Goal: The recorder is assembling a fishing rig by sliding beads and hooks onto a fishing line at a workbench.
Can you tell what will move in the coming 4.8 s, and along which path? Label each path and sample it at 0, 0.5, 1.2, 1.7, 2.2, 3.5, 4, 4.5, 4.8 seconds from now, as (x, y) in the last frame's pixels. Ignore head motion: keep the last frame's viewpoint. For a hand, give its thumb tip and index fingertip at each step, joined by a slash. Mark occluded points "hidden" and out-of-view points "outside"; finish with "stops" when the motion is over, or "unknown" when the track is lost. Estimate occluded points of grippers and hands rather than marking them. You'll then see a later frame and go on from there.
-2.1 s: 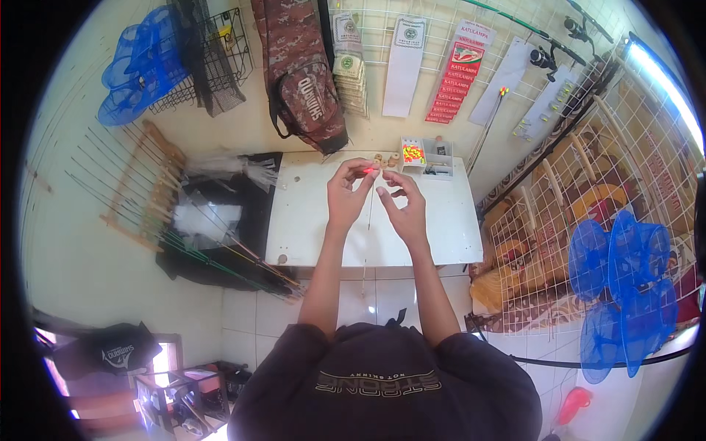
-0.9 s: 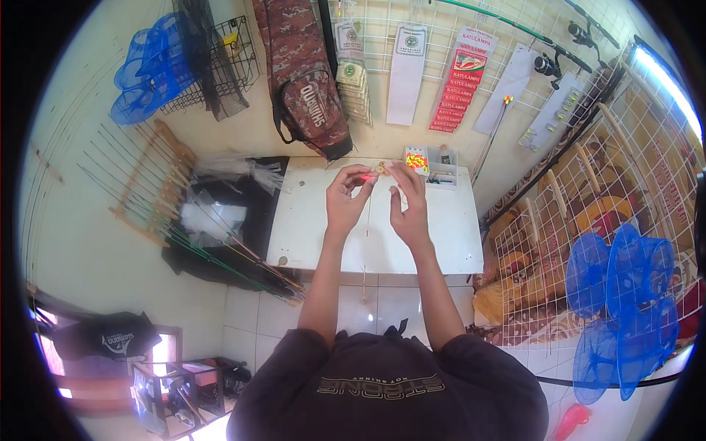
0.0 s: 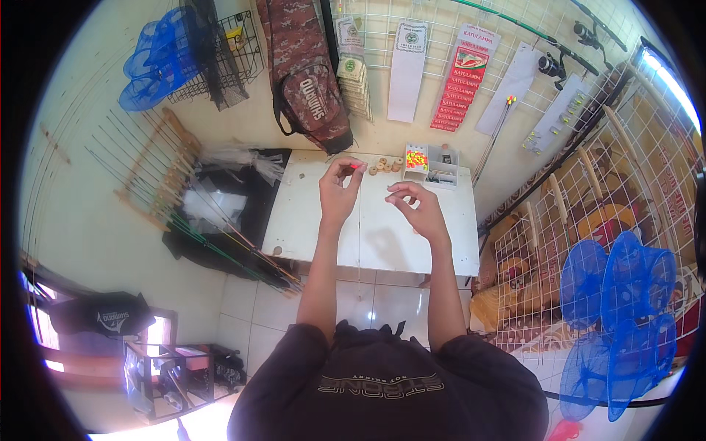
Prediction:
left hand: (363, 169)/(358, 164) (364, 167)/(362, 161) (363, 172)/(368, 167) (363, 171)/(370, 164) (362, 166)/(369, 160) (366, 159)/(366, 151) (354, 159)/(355, 152) (352, 164)/(353, 156) (353, 167)/(354, 160)
right hand: (391, 200)/(391, 191) (383, 184)/(382, 172) (387, 178)/(388, 170) (393, 185)/(388, 182) (379, 195)/(372, 180) (365, 190)/(374, 185) (367, 186)/(374, 181) (371, 184)/(375, 182) (363, 181)/(371, 180)

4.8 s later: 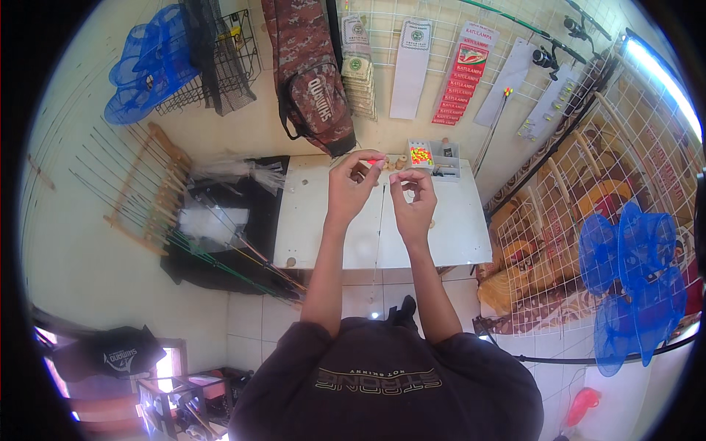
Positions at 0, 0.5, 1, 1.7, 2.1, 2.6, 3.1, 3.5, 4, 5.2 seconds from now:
right hand: (393, 179)/(400, 177) (398, 177)/(404, 175) (403, 177)/(409, 175) (406, 174)/(411, 173) (410, 175)/(416, 172) (411, 174)/(419, 170) (407, 171)/(416, 167) (403, 167)/(414, 163) (411, 162)/(419, 158) (412, 169)/(419, 165)

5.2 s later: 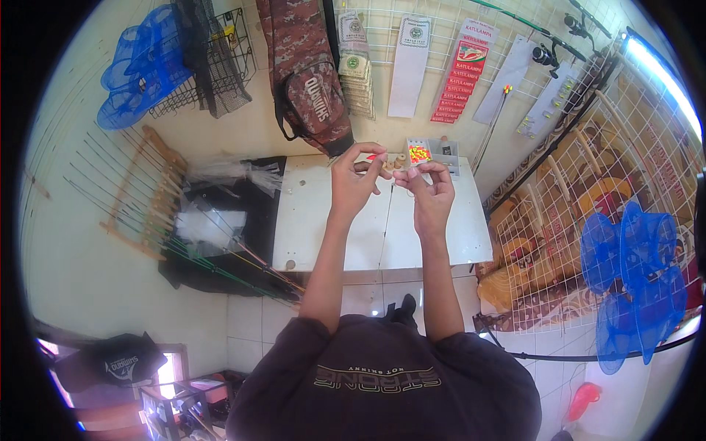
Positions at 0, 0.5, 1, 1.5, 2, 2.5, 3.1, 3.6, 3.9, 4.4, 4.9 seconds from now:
small red fishing float: (373, 158) (375, 160) (379, 161) (380, 164) (377, 167) (385, 177) (393, 187) (399, 192) (402, 193) (406, 190) hidden
left hand: (383, 156)/(381, 152) (386, 159)/(384, 155) (390, 161)/(389, 156) (391, 165)/(391, 160) (385, 171)/(386, 163) (385, 174)/(385, 166) (387, 181)/(382, 166) (394, 195)/(387, 177) (388, 190)/(387, 186) (379, 174)/(379, 167) (383, 178)/(383, 176)
right hand: (413, 171)/(421, 167) (428, 168)/(429, 165) (412, 186)/(401, 174) (414, 189)/(413, 181) (400, 189)/(401, 183) (403, 183)/(404, 179) (408, 180)/(409, 176) (406, 179)/(407, 176) (409, 179)/(410, 177) (410, 176)/(411, 174) (413, 170)/(415, 166)

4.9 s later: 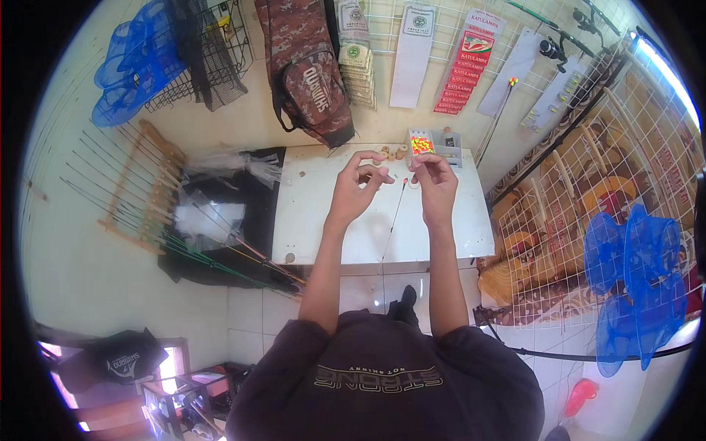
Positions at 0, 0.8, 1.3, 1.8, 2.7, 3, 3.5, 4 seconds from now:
left hand: (384, 171)/(383, 169) (395, 182)/(396, 169) (385, 164)/(383, 159) (383, 163)/(380, 158) (382, 165)/(382, 161) (383, 164)/(382, 159) (376, 159)/(374, 158) (382, 163)/(380, 162)
right hand: (415, 164)/(417, 159) (406, 158)/(408, 154) (411, 159)/(414, 154) (402, 165)/(407, 155) (402, 164)/(402, 157) (390, 168)/(391, 157) (400, 161)/(401, 154) (408, 158)/(409, 149)

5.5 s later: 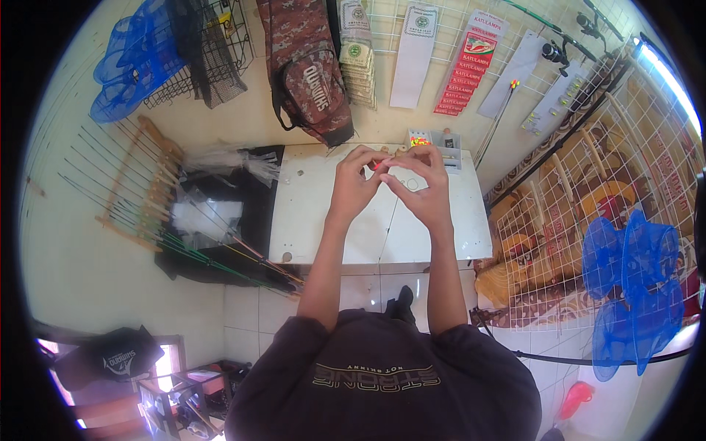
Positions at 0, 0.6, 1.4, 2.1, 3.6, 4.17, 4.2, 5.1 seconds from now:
small red fishing float: (377, 166) hidden hidden (384, 159) (390, 195) (381, 177) stops
left hand: (387, 166)/(389, 158) (384, 160)/(385, 157) (381, 156)/(381, 152) (375, 152)/(377, 152) (406, 165)/(407, 165) (396, 166)/(397, 167) stops
right hand: (387, 176)/(392, 162) (408, 161)/(403, 152) (428, 145)/(427, 143) (424, 159)/(426, 161) (435, 155)/(434, 155) (442, 162)/(440, 163) (442, 163)/(440, 164) (412, 164)/(413, 156)

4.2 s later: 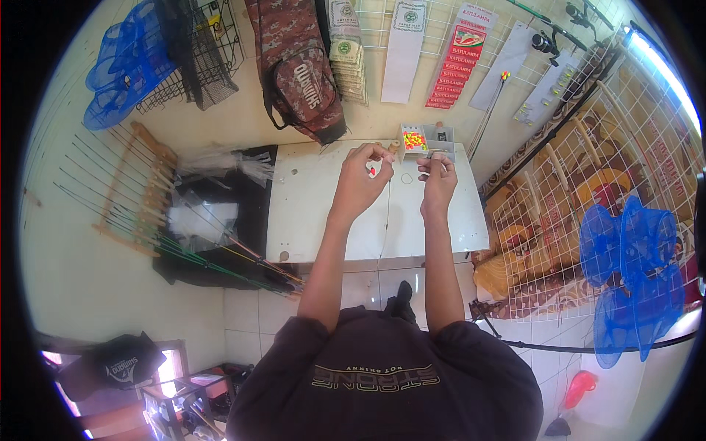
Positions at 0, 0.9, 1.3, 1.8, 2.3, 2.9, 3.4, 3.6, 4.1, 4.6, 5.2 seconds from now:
small red fishing float: (373, 171) (373, 171) (373, 172) (372, 163) (371, 154) (366, 148) (366, 149) (372, 145) (385, 156) (377, 161) (380, 171)
thin fishing line with small stoppers: (387, 206) (382, 207) (382, 208) (376, 206) (374, 205) (371, 202) (370, 203) (370, 202) (370, 203) (371, 216) (365, 230)
left hand: (389, 159)/(390, 160) (391, 160)/(387, 157) (391, 159)/(387, 158) (388, 157)/(382, 140) (383, 156)/(378, 143) (373, 152)/(367, 140) (375, 153)/(374, 142) (375, 152)/(370, 139) (375, 152)/(371, 141) (392, 163)/(373, 138) (390, 169)/(379, 151)
right hand: (435, 156)/(434, 157) (405, 157)/(406, 150) (415, 152)/(417, 149) (430, 146)/(430, 143) (441, 149)/(440, 147) (412, 167)/(413, 162) (389, 158)/(393, 145) (395, 154)/(395, 150) (395, 151)/(394, 147) (387, 151)/(386, 144) (392, 165)/(388, 157)

